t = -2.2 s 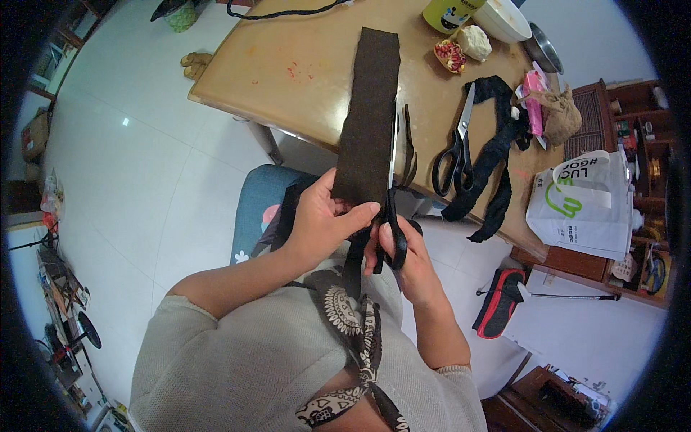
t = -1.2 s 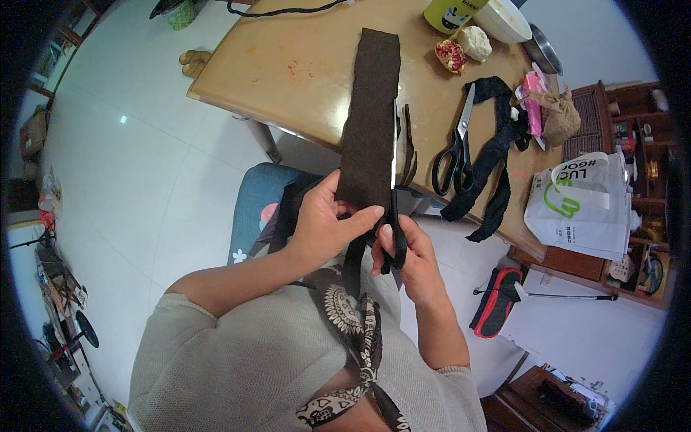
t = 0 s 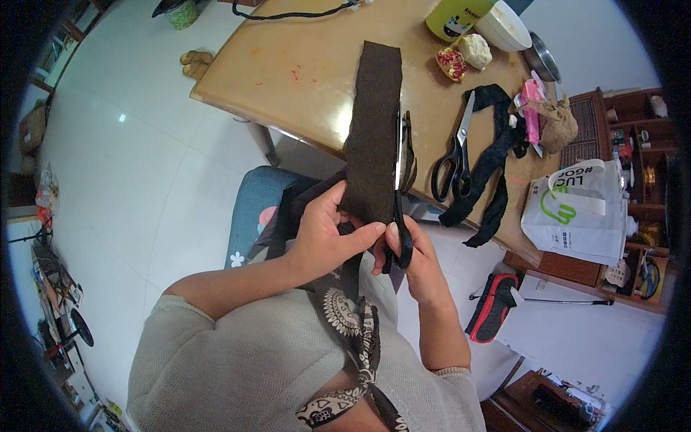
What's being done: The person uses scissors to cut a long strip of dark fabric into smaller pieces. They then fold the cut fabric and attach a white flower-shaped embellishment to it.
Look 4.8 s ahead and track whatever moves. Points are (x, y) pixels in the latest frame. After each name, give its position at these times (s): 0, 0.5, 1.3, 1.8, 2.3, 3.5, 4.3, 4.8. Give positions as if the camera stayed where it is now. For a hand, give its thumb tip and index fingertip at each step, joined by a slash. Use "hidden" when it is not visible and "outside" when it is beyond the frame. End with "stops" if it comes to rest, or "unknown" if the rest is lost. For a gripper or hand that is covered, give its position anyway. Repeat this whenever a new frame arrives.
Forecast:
dark brown fabric strip: (373, 132) (373, 136) (367, 141) (369, 142) (369, 142) (370, 146) (369, 156) (368, 159)
black-handled scissors: (397, 203) (394, 208) (400, 209) (398, 202) (400, 201) (407, 215) (396, 233) (391, 222)
left hand: (381, 227)/(377, 195) (380, 231)/(379, 195) (361, 236)/(363, 201) (366, 241)/(368, 210) (365, 241)/(369, 210) (365, 247)/(369, 217) (370, 255)/(378, 222) (367, 257)/(376, 228)
right hand: (390, 224)/(380, 233) (381, 240)/(382, 243) (380, 259)/(404, 255) (380, 252)/(405, 249) (378, 251)/(405, 247) (390, 259)/(402, 263) (397, 279)/(390, 282) (391, 262)/(382, 265)

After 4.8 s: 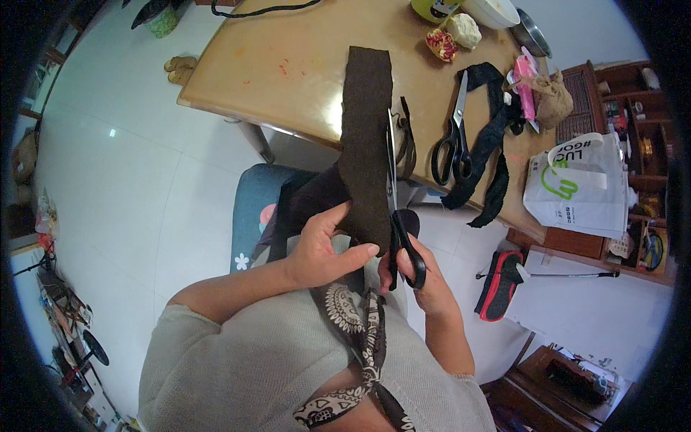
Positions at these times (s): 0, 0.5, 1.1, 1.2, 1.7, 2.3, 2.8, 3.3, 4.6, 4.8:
dark brown fabric strip: (365, 148) (364, 150) (363, 148) (363, 147) (364, 124) (362, 129) (364, 136) (363, 139) stops
black-handled scissors: (394, 211) (393, 212) (393, 214) (393, 213) (397, 213) (398, 216) (394, 226) (393, 225) (388, 229) (388, 230)
left hand: (372, 249)/(379, 218) (370, 253)/(377, 216) (365, 247)/(370, 212) (360, 236)/(367, 207) (332, 166)/(325, 158) (366, 170)/(364, 166) (374, 177)/(374, 163) (373, 182)/(374, 164) (371, 186)/(369, 178) (372, 190)/(372, 177)
right hand: (397, 252)/(388, 255) (393, 254)/(387, 259) (387, 257)/(388, 262) (385, 258)/(389, 263) (396, 256)/(389, 259) (397, 260)/(391, 262) (398, 273)/(389, 275) (393, 269)/(389, 274) (387, 276)/(380, 276) (387, 277)/(378, 276)

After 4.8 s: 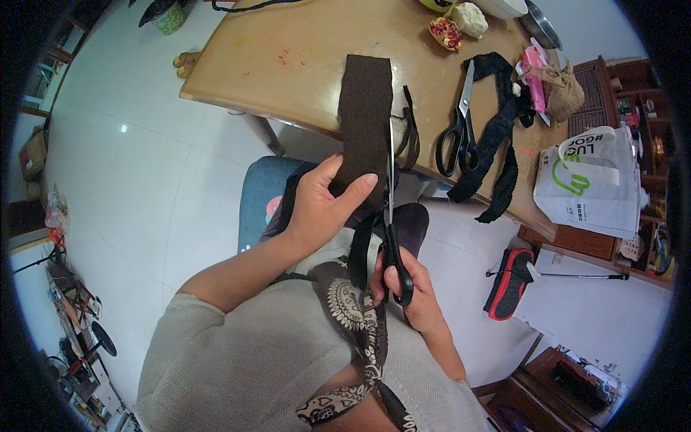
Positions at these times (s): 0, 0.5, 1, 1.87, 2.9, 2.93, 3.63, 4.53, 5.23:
dark brown fabric strip: (365, 133) (364, 134) (364, 137) (364, 144) (363, 152) (363, 152) (364, 162) (365, 168) (364, 170)
black-handled scissors: (390, 222) (387, 226) (388, 226) (389, 221) (396, 218) (396, 218) (400, 211) (401, 208) (405, 207)
left hand: (373, 181)/(373, 167) (370, 181)/(374, 168) (371, 185)/(372, 171) (367, 196)/(371, 179) (365, 203)/(371, 184) (365, 203)/(371, 184) (366, 216)/(373, 197) (367, 222)/(375, 202) (362, 224)/(371, 202)
right hand: (386, 271)/(378, 270) (381, 275)/(376, 275) (386, 271)/(375, 273) (385, 267)/(379, 271) (393, 262)/(391, 271) (394, 262)/(391, 271) (405, 257)/(394, 263) (404, 252)/(397, 262) (407, 252)/(405, 263)

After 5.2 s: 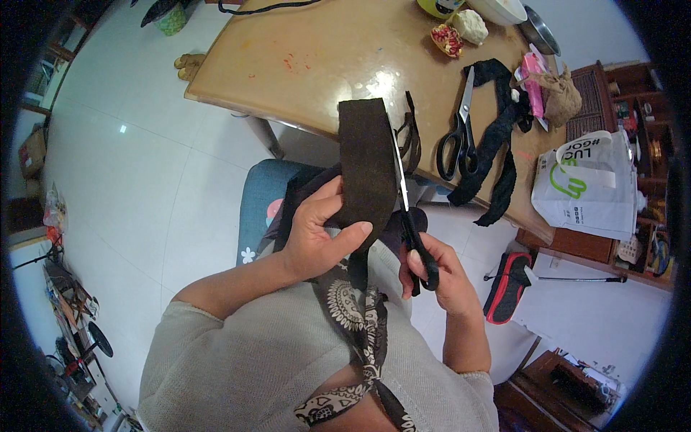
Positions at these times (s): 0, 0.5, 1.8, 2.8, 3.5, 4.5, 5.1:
dark brown fabric strip: (368, 173) (367, 176) (369, 182) stops
left hand: (366, 226)/(375, 204) (364, 227)/(373, 206) (365, 233)/(375, 212) (364, 237)/(375, 223) (360, 237)/(370, 219) (360, 226)/(374, 202) (363, 229)/(375, 208)
right hand: (409, 253)/(407, 264) (409, 248)/(411, 259) (397, 270)/(414, 262) (395, 263)/(400, 264) (413, 259)/(416, 264) (411, 268)/(426, 268) (399, 269)/(419, 262)

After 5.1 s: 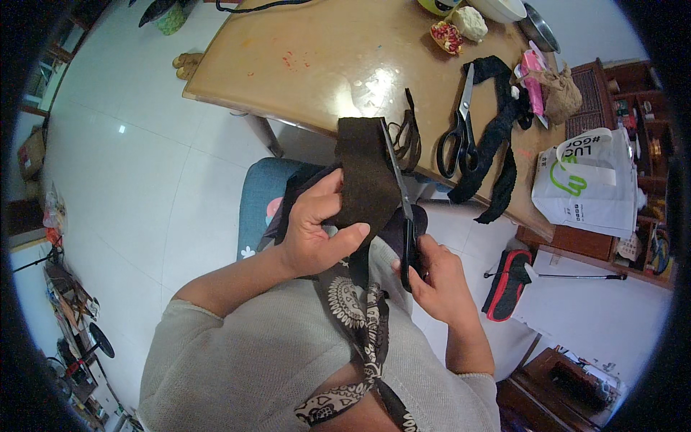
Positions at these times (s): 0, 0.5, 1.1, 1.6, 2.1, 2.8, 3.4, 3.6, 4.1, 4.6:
dark brown fabric strip: (368, 181) (368, 181) (354, 173) outside (346, 8) (374, 50) (401, 59) (396, 48) (374, 51) (385, 55)
black-handled scissors: (406, 207) (406, 207) (429, 197) (458, 149) (401, 76) (396, 65) stops
left hand: (363, 228)/(375, 206) (362, 230)/(373, 208) (347, 206)/(356, 177) outside outside (352, 47)/(396, 31) (295, 45)/(294, 44) (276, 11)/(280, 14) outside/(270, 18) (260, 7)/(266, 21)
right hand: (399, 267)/(420, 260) (402, 268)/(418, 261) (420, 245)/(423, 249) (439, 210)/(445, 214) (405, 112)/(421, 101) (409, 59)/(353, 99) (521, 86)/(508, 71) (516, 92)/(504, 80) (495, 91)/(486, 82) (498, 95)/(498, 84)

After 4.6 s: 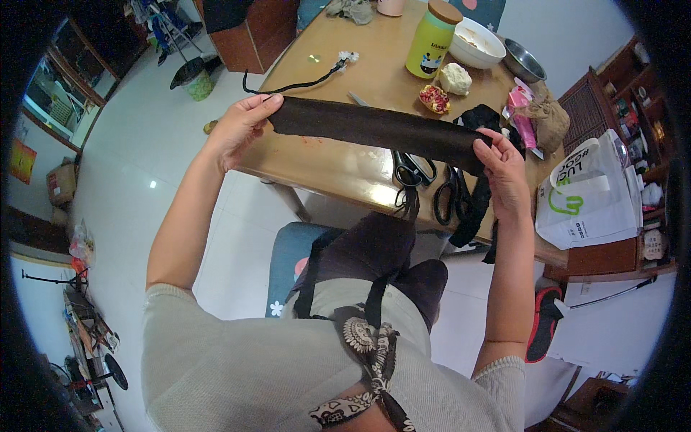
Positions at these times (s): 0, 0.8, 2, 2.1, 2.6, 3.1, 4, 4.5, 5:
dark brown fabric strip: (378, 127) (349, 158) (364, 162) (388, 169) (391, 165) (383, 160) (423, 151) (421, 148) (422, 144)
left hand: (278, 94)/(284, 104) (265, 151)/(265, 154) (333, 160)/(334, 145) (374, 179)/(377, 157) (389, 177)/(387, 155) (389, 172)/(382, 152) (418, 160)/(418, 152) (419, 153)/(422, 144) (415, 147)/(419, 133)
right hand: (477, 142)/(479, 132) (437, 165)/(439, 162) (434, 154)/(446, 148) (438, 149)/(447, 146) (448, 156)/(456, 146) (452, 143)/(465, 123) (441, 158)/(457, 114) (435, 164)/(432, 133) (439, 161)/(442, 142)

